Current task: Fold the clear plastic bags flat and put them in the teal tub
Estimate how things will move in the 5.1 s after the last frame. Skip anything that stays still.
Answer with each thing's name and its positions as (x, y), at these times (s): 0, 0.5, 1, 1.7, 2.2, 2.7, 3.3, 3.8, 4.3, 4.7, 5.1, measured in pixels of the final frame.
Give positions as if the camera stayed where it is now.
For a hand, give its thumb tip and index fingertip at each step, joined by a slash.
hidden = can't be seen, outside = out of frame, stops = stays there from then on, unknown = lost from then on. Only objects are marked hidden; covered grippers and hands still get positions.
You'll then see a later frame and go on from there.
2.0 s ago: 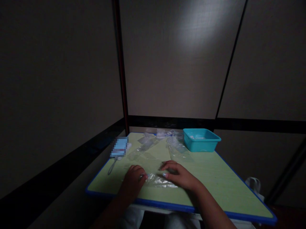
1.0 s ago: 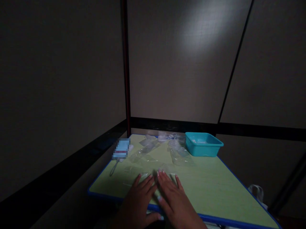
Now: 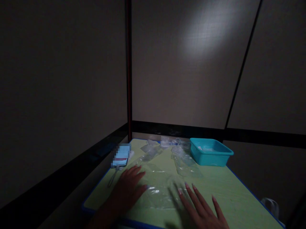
left hand: (145, 186)/(147, 173) (147, 156)/(148, 157) (151, 165)/(152, 163) (155, 167)/(156, 165) (154, 161)/(149, 161) (155, 160)/(150, 161) (148, 151)/(153, 163) (151, 154)/(154, 164) (157, 162)/(155, 166) (154, 201)/(160, 181) (155, 202)/(161, 181)
right hand: (184, 225)/(178, 196) (158, 168)/(162, 164) (157, 170)/(162, 169) (157, 171)/(158, 168) (159, 172)/(158, 172) (160, 160)/(159, 166) (162, 155)/(158, 163) (167, 152)/(157, 162) (179, 146)/(164, 153) (165, 160)/(167, 163) (162, 167)/(166, 169)

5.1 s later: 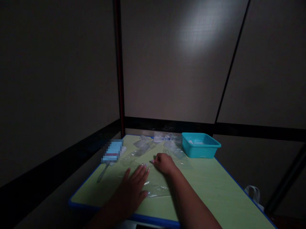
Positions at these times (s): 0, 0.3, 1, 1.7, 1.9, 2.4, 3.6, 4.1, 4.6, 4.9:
clear plastic bag: (150, 181) (147, 181) (150, 196) (151, 206) (150, 202) (150, 193) (149, 193) (150, 193) (147, 192) (149, 193)
left hand: (144, 194)/(151, 174) (144, 223)/(149, 184) (129, 218)/(145, 203) (125, 211)/(132, 207) (128, 199)/(129, 205) (133, 184)/(131, 191) (150, 227)/(152, 191) (148, 225)/(147, 190) (145, 228)/(150, 191) outside/(148, 192)
right hand: (153, 162)/(157, 163) (155, 158)/(157, 160) outside/(156, 198) (179, 226)/(168, 213) (176, 220)/(171, 217) (172, 193)/(173, 200) (171, 186)/(171, 187) (175, 186)/(173, 185) (139, 208)/(139, 184) (150, 220)/(156, 191)

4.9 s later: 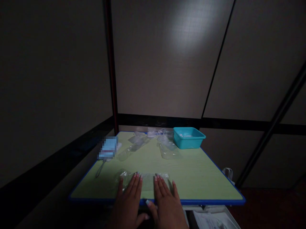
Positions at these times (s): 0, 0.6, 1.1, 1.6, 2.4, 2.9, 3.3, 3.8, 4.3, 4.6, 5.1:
left hand: (143, 213)/(146, 181) (153, 227)/(152, 179) (126, 192)/(129, 171) (121, 187)/(121, 187) (124, 181)/(124, 177) (152, 210)/(152, 181) (131, 202)/(129, 178) (164, 202)/(159, 175) (139, 188)/(138, 169) (167, 206)/(164, 177) (141, 189)/(139, 170)
right hand: (149, 202)/(152, 179) (150, 187)/(148, 172) (156, 190)/(154, 175) (156, 191)/(155, 175) unknown

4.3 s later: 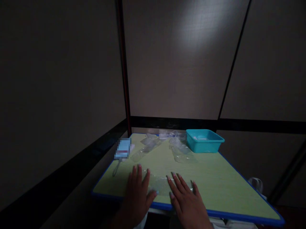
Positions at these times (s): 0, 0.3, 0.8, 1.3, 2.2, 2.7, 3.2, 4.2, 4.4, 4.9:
clear plastic bag: (161, 184) (161, 183) (161, 184) (161, 184) (162, 185) (163, 184) (161, 185) (167, 183) stops
left hand: (152, 191)/(151, 172) (183, 214)/(178, 181) (155, 192)/(152, 173) (180, 200)/(173, 177) (155, 182)/(152, 165) (163, 197)/(164, 176) (151, 193)/(154, 173) (147, 180)/(148, 166) (143, 179)/(144, 163) (152, 201)/(155, 179)

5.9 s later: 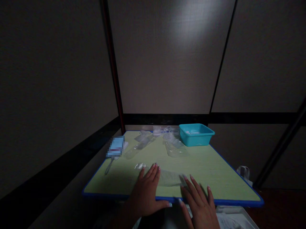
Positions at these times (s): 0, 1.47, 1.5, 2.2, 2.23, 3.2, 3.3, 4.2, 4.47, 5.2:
clear plastic bag: (162, 177) (149, 170) (148, 170) (148, 171) (148, 171) (145, 172) (146, 172) (142, 174) stops
left hand: (170, 207)/(162, 170) (167, 206)/(162, 172) (166, 205)/(162, 172) (165, 207)/(164, 166) (165, 205)/(164, 166) (139, 164)/(141, 170) (138, 165)/(138, 172) (132, 171)/(129, 176) (137, 176)/(137, 167) (143, 197)/(146, 174)
right hand: (183, 201)/(180, 188) (165, 186)/(162, 168) (165, 187)/(161, 167) (161, 186)/(160, 166) (161, 186)/(160, 166) (160, 185)/(156, 166) (160, 186)/(155, 166) (143, 199)/(142, 176) (142, 202)/(141, 178) (146, 189)/(147, 170)

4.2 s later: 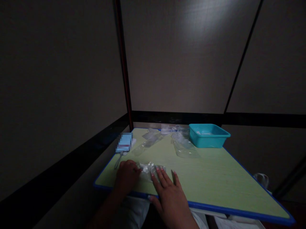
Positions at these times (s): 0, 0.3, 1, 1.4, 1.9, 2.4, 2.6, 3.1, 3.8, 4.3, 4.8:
left hand: (140, 168)/(137, 172) (145, 173)/(145, 164) (151, 195)/(154, 172) (148, 188)/(152, 168) (145, 187)/(147, 169) (171, 192)/(169, 169) (161, 189)/(159, 169) (155, 188)/(155, 170) (156, 189)/(157, 169) (147, 176)/(148, 163) unknown
right hand: (151, 197)/(151, 174) (150, 200)/(149, 176) (154, 188)/(155, 169) (152, 190)/(155, 168) (151, 199)/(159, 170) (158, 193)/(156, 171) (157, 195)/(160, 169) (154, 204)/(153, 174) (153, 206)/(153, 176) unknown

